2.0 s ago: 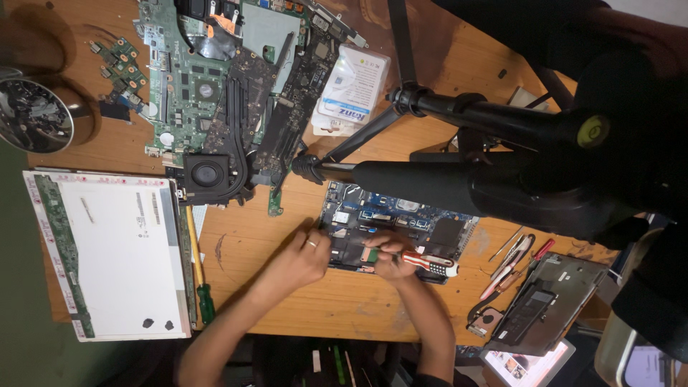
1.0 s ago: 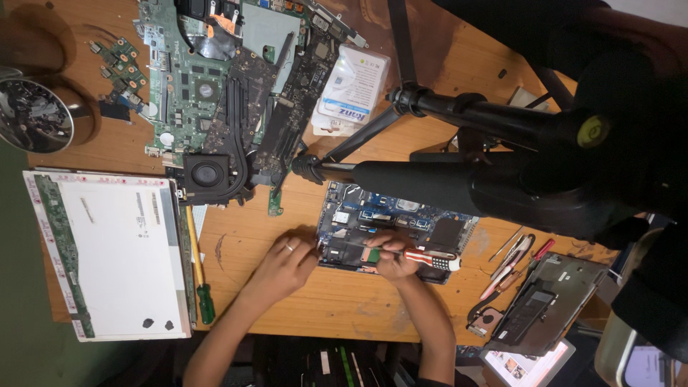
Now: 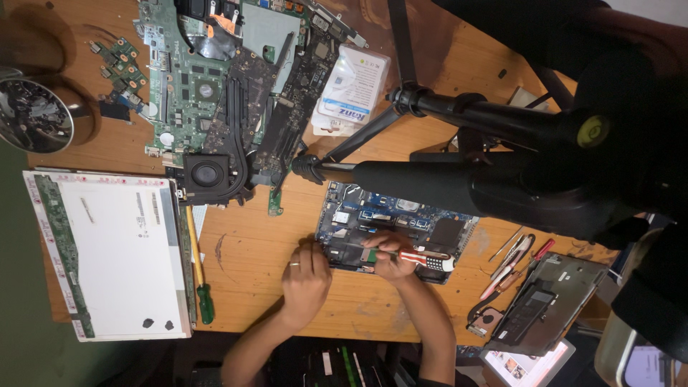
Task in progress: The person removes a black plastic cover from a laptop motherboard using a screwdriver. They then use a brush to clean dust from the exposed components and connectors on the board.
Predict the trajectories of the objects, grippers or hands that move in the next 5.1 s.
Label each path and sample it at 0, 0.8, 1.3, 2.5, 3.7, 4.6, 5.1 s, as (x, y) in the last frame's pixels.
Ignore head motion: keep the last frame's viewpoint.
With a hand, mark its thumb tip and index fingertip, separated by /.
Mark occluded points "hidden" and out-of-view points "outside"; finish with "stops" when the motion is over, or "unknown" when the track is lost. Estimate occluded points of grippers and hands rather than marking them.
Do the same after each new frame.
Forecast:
screwdriver with stars-and-stripes handle: (414, 257) (409, 259) (408, 259) (403, 260) (401, 263) (399, 273) (404, 264)
left hand: (315, 254)/(311, 241) (315, 264)/(314, 259) (309, 275)/(314, 260) (308, 276)/(310, 269) (311, 274)/(313, 264) (309, 272)/(312, 264) (323, 268)/(322, 265)
right hand: (377, 255)/(379, 245) (375, 256)/(376, 245) (374, 256)/(376, 244) (368, 251)/(372, 245) (369, 257)/(371, 248) (368, 258)/(365, 254) (371, 254)/(373, 249)

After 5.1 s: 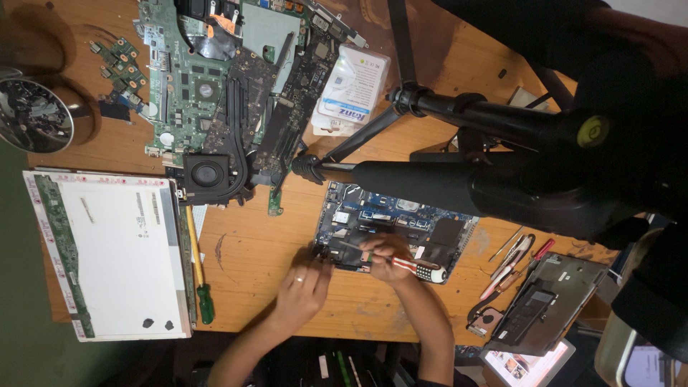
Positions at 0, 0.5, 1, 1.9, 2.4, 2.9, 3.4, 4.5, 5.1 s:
screwdriver with stars-and-stripes handle: (404, 264) (401, 267) (401, 266) (400, 264) (400, 261) (400, 261) (397, 257) (559, 309) (515, 249)
left hand: (323, 268)/(322, 265) (327, 252)/(323, 250) (326, 246)/(321, 247) (327, 249)/(322, 250) (328, 247)/(320, 246) (327, 246)/(321, 244) (327, 248)/(322, 246) (326, 250)/(327, 239) (324, 250)/(322, 245)
right hand: (372, 254)/(374, 249) (368, 253)/(371, 249) (368, 258)/(370, 250) (368, 255)/(370, 248) (368, 255)/(369, 247) (367, 254)/(368, 247) (366, 248)/(367, 242) (512, 310)/(514, 299) (510, 258)/(512, 254)

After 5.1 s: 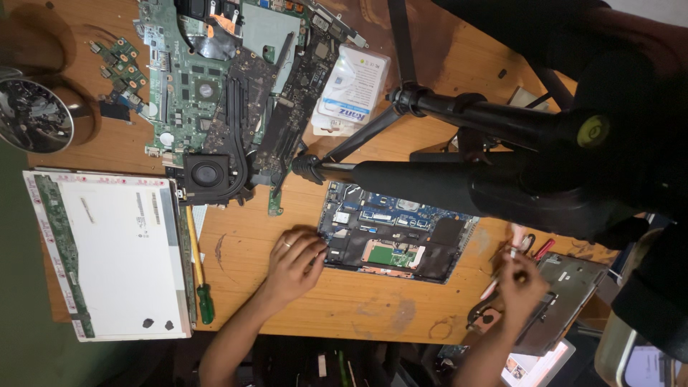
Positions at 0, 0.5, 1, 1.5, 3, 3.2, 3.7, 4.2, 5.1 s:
screwdriver with stars-and-stripes handle: (514, 249) (509, 256) (501, 259) stops
metal tweezers: hidden hidden hidden (519, 256) (369, 265) (363, 257) stops
left hand: (324, 251)/(321, 246) (327, 251)/(323, 247) (328, 254)/(322, 248) (317, 249)/(314, 249) (314, 252)/(322, 244) (312, 251)/(321, 244) (313, 249)/(322, 243) (312, 249)/(322, 243) (309, 256)/(329, 243)
right hand: (509, 258)/(512, 254) (492, 278)/(495, 273) (485, 275)/(497, 272) (508, 268)/(515, 262) (364, 262)/(359, 256) (357, 258)/(357, 248) (352, 256)/(360, 261) (350, 252)/(359, 259) (348, 257)/(358, 261)

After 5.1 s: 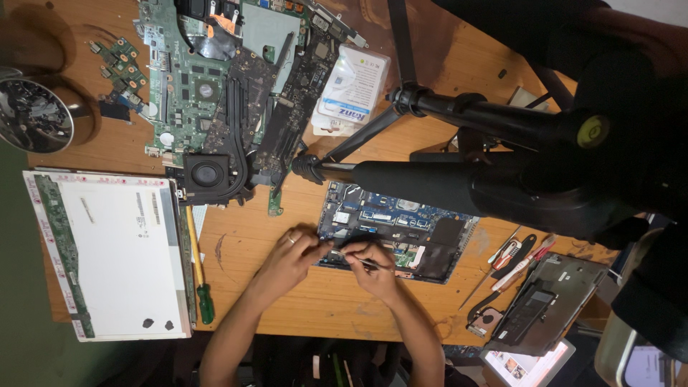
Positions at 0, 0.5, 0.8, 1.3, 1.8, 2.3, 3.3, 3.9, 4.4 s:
metal tweezers: (361, 260) (371, 265) (372, 268) (363, 269) (366, 265) (372, 263) (389, 281) (343, 256) (351, 247)
left hand: (309, 255)/(330, 242) (307, 270)/(315, 269) (305, 277)/(311, 276) (308, 281)/(319, 272) (324, 264)/(321, 263) (315, 262)/(311, 257) (313, 270)/(311, 269) (307, 271)/(314, 262) (300, 274)/(311, 262)
right hand: (348, 256)/(358, 260) (363, 265)/(368, 262) (360, 271)/(365, 264) (356, 270)/(360, 264) (360, 265)/(363, 261) (370, 266)/(374, 258) (372, 278)/(372, 271) (328, 269)/(329, 266) (321, 269)/(332, 264)

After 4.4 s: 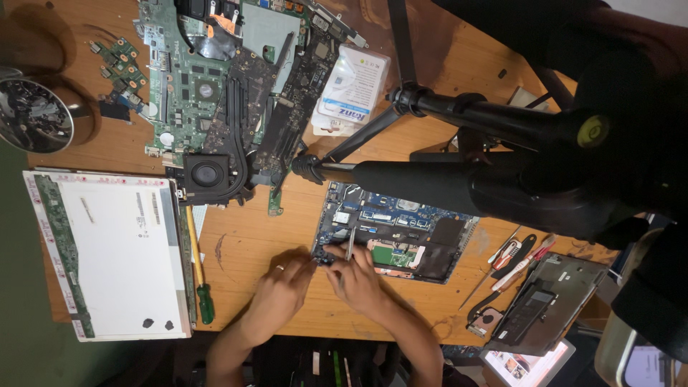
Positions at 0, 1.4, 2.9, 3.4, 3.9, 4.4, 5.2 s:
metal tweezers: (350, 247) (483, 302) (451, 306) (452, 305) (451, 306) (451, 306) (454, 292)
left hand: (299, 274)/(311, 262) (315, 261)/(316, 251) (315, 266)/(313, 248) (322, 254)/(319, 251) (317, 259)/(319, 255) (283, 254)/(279, 241) (306, 267)/(302, 260)
right hand: (321, 270)/(331, 264) (472, 296)/(493, 287) (443, 300)/(460, 294) (442, 301)/(460, 293) (441, 302)/(460, 296) (440, 301)/(452, 295) (432, 294)/(455, 284)

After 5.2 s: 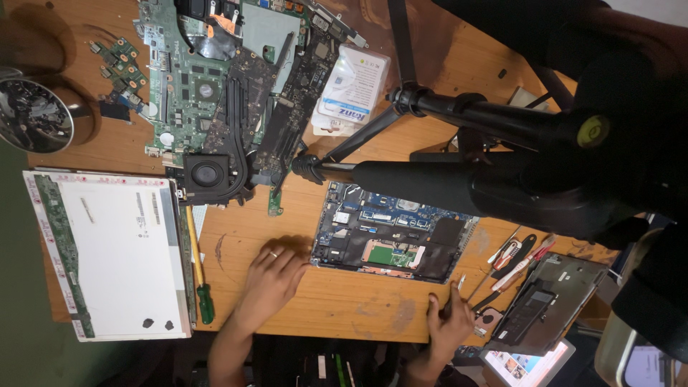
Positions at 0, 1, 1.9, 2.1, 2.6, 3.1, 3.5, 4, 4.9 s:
screwdriver with stars-and-stripes handle: (501, 259) (501, 259) (527, 341) (482, 336) (370, 299) (345, 308) (318, 325) (320, 330) (312, 322)
left hand: (306, 267)/(303, 260) (319, 278)/(311, 254) (316, 269)/(312, 266) (308, 269)/(305, 267) (302, 277)/(303, 272) (306, 273)/(305, 263) (312, 275)/(315, 268) (313, 272)/(313, 273) (318, 278)/(311, 276)
right hand: (432, 294)/(455, 284) (474, 289)/(477, 290) (479, 333)/(479, 318) (431, 334)/(420, 319) (360, 273)/(367, 274) (322, 267)/(327, 269) (309, 285)/(313, 284) (300, 323)/(313, 314) (312, 292)/(319, 286)

